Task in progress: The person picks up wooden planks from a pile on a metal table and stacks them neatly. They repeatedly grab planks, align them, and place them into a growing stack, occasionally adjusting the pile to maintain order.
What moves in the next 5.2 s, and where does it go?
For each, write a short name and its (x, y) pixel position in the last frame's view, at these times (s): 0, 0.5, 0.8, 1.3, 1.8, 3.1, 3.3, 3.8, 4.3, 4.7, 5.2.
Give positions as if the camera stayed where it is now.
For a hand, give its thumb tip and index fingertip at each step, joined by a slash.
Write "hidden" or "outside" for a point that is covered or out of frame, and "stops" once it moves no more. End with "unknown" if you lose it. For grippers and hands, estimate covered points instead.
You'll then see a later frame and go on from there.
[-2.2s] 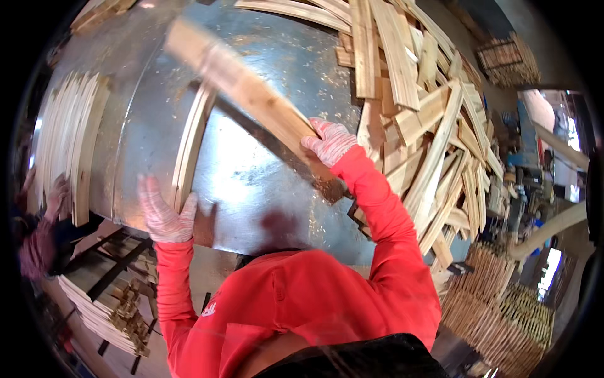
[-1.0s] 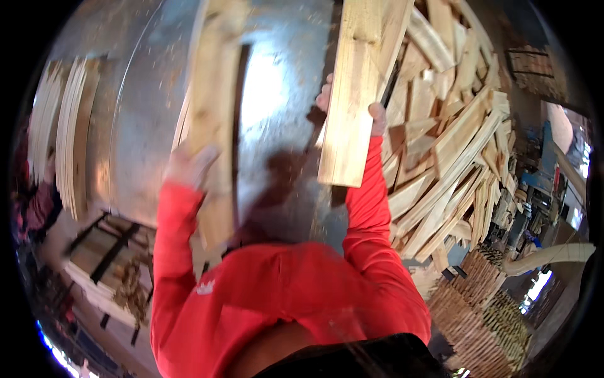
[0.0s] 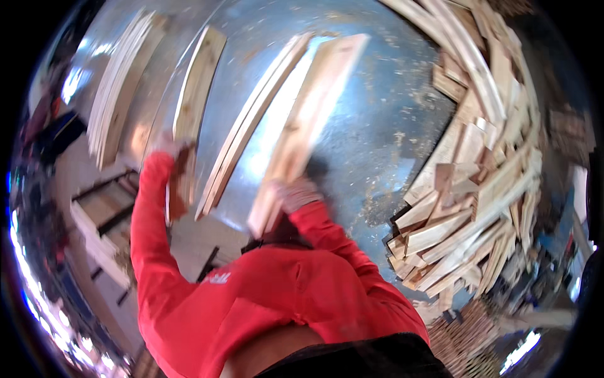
wooden plank with dark knots: (193, 104) (176, 93) (303, 65) (300, 146) stops
stack of wooden planks: (247, 118) (247, 118) (247, 118) (247, 118) (247, 118) (247, 118) (247, 118) (247, 118) (247, 118) (247, 118) (242, 130)
pair of pale wooden planks: (307, 128) (275, 127) (275, 127) (275, 127) (275, 127) (275, 127) (275, 127) (275, 127) (275, 127) (275, 127) hidden
pale wooden plank: (469, 57) (449, 30) (431, 48) (337, 78) (345, 103) (109, 265) (135, 199) (101, 272) (106, 259) hidden hidden
long wooden plank: (415, 17) (415, 17) (415, 17) (409, 3) (368, 50) (186, 248) (135, 250) (196, 193) (234, 208) (262, 219) (247, 190)
left hand: (189, 141)/(181, 134) (166, 160)/(164, 151) (281, 95)/(276, 90) (349, 97)/(343, 91) (362, 121)/(344, 116) (97, 276)/(96, 270) (110, 229)/(105, 225) (87, 266)/(82, 271) (107, 239)/(97, 238) (121, 203)/(102, 195) (234, 161)/(208, 145)
right hand: (271, 184)/(286, 181) (475, 89)/(495, 77) (436, 87)/(456, 75) (427, 40)/(447, 20) (359, 78)/(391, 75) (306, 240)/(326, 213) (199, 242)/(204, 206) (267, 183)/(275, 139) (248, 185)/(260, 148) (330, 133)/(350, 114) (252, 153)/(256, 146)

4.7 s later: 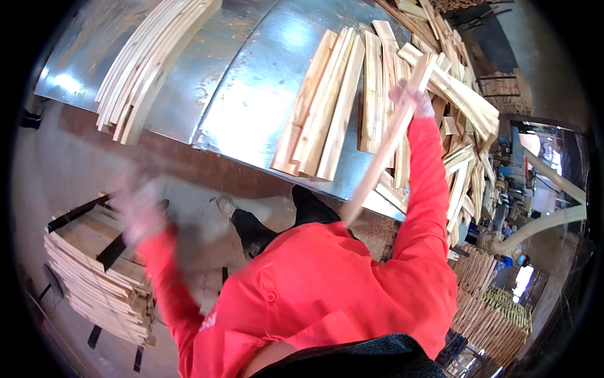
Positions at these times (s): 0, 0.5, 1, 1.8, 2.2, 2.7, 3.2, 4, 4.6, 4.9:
stack of wooden planks: (316, 102) (327, 95) (325, 96) (312, 73) (316, 75) (240, 37) outside stops
long wooden plank: (392, 137) (323, 141) (310, 109) (314, 78) (314, 84) (246, 55) hidden hidden hidden hidden
wide grained wooden plank: hidden hidden hidden hidden hidden hidden (240, 46) (278, 22) hidden hidden
left hand: (155, 183)/(122, 172) (319, 117)/(283, 106) (321, 134)/(290, 97) (294, 131)/(276, 91) (276, 112)/(276, 110) (188, 92)/(191, 93) (243, 120)/(211, 91) (270, 87)/(279, 78) (359, 108)/(352, 111) (370, 126)/(366, 130)
right hand: (411, 87)/(405, 81) (323, 114)/(321, 111) (331, 65)/(328, 59) (295, 133)/(293, 118) (327, 99)/(305, 94) (213, 107)/(248, 80) (234, 92)/(231, 88) (297, 56)/(255, 61) (443, 9)/(447, 16) (404, 121)/(422, 108)

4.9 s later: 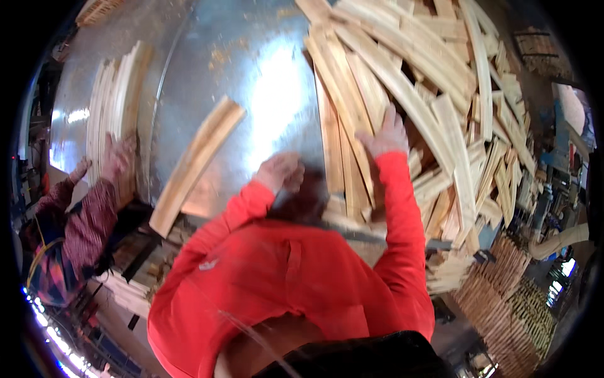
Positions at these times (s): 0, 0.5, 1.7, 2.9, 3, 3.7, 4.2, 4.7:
tan wooden planks: (344, 104) (321, 156) (285, 145) (399, 263) (423, 258) (461, 277) hidden hidden
narrow wooden planks: hidden hidden hidden hidden hidden hidden (420, 134) (431, 182)
pale wooden plank: hidden hidden hidden hidden hidden (458, 177) (458, 177) (454, 144)
left hand: (292, 158)/(298, 158) (325, 143)/(317, 135) (291, 149)/(279, 138) (332, 259)/(339, 228) (367, 265)/(366, 244) (430, 193)/(432, 182) (383, 168)/(382, 143) (376, 179)/(386, 143)
right hand: (361, 132)/(393, 107) (350, 144)/(378, 118) (329, 151)/(359, 122) (396, 266)/(392, 257) (427, 271)/(444, 268) (453, 274)/(451, 274) (458, 260)/(461, 261) (432, 208)/(454, 190)

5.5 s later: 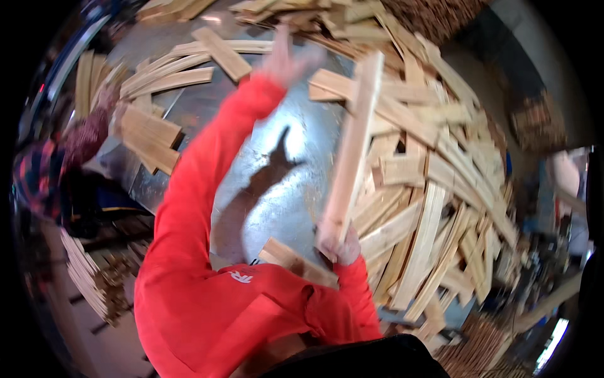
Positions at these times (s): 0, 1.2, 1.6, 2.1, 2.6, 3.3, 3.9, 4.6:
pale wooden plank: (354, 146) (291, 174) (285, 171) (287, 182) (292, 182) (267, 192) (238, 194) (221, 192)
light wooden plank: hidden (273, 168) (261, 156) (265, 163) (267, 153) hidden hidden hidden
wide tan wooden plank: (392, 109) (338, 87) (300, 137) (283, 164) (287, 175) hidden hidden hidden
pinkish wooden plank: hidden hidden hidden (376, 117) (322, 171) (283, 184) hidden hidden
reddish wooden plank: (297, 263) (297, 263) (297, 263) (297, 263) (297, 263) (297, 263) (292, 267) (277, 183)
left hand: (314, 54)/(294, 40) (281, 181)/(293, 185) (273, 169)/(283, 174) (277, 180)/(279, 178) (285, 177)/(285, 173) (276, 196)/(251, 174) (245, 193)/(223, 162) (231, 211)/(204, 186)
right hand: (327, 241)/(334, 216) (327, 123)/(335, 98) (314, 157)/(318, 150) (402, 147)/(406, 122) (322, 126)/(325, 131) (280, 168)/(291, 177) (301, 280)/(298, 260) (285, 145)/(291, 145)

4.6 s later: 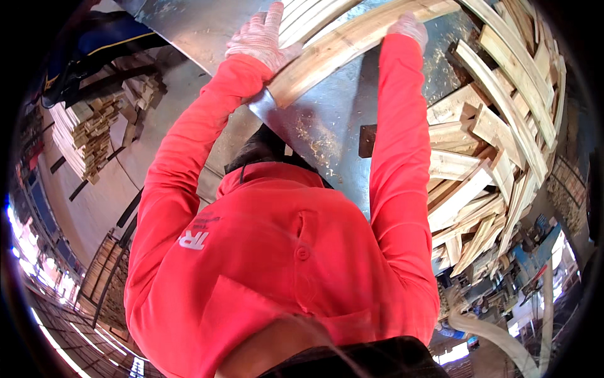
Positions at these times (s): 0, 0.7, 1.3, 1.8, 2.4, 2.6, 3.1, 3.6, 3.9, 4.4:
pale wooden plank: (302, 19) (313, 16) outside outside stops
reddish wooden plank: (354, 45) (328, 22) outside hidden hidden hidden hidden hidden hidden hidden
long streaked wooden plank: hidden (486, 62) (496, 57) (504, 38) (519, 135) (494, 147) (490, 153) (405, 313) (386, 296) (397, 284)
left hand: (303, 49)/(278, 2) (272, 31)/(269, 28) (220, 49)/(201, 6) (420, 14)/outside (453, 123)/(446, 109) (458, 145)/(453, 107) (460, 114)/(461, 92) (473, 127)/(480, 119) (506, 101)/(497, 74) (501, 109)/(494, 71)
right hand: (398, 17)/(401, 21) (301, 45)/(342, 28) (460, 45)/(472, 66) (476, 96)/(484, 88) (393, 132)/(435, 138) (395, 162)/(422, 139) (398, 196)/(405, 161) (378, 291)/(379, 294) (375, 281)/(373, 282) (388, 270)/(385, 271)

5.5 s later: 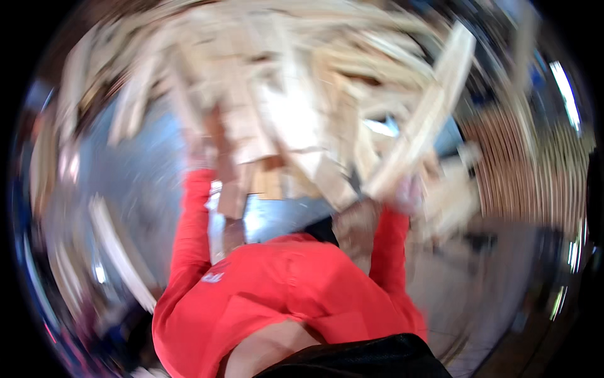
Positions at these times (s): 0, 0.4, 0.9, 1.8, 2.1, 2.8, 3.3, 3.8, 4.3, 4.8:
wide wooden plank: (425, 113) (149, 35) hidden hidden hidden hidden hidden hidden hidden hidden
yellowish wooden plank: (192, 104) (183, 160) (165, 168) (178, 198) (176, 207) (192, 220) (187, 204) (182, 203) (154, 244) (135, 236)
whitish wooden plank: hidden hidden (215, 90) (180, 155) (210, 111) hidden hidden hidden hidden hidden
thin wooden plank: hidden hidden hidden hidden hidden (213, 148) (194, 207) (187, 200) (156, 239) (138, 235)
smooth wide wooden plank: hidden hidden hidden hidden hidden hidden hidden (170, 93) (185, 114) (166, 180)
left hand: (198, 143)/(179, 130) (212, 224)/(196, 213) (179, 224)/(192, 210) (205, 250)/(202, 248) (223, 253)/(202, 250) (206, 242)/(203, 237) (215, 236)/(211, 231) (215, 241)/(207, 240) (179, 264)/(173, 269) (162, 277)/(150, 280)
right hand: (400, 175)/(404, 163) (152, 64)/(155, 56) (220, 121)/(192, 98) (168, 93)/(173, 78) (157, 180)/(159, 157) (180, 153)/(189, 144) (244, 98)/(242, 58) (181, 99)/(181, 70) (164, 114)/(168, 108) (158, 149)/(142, 178)

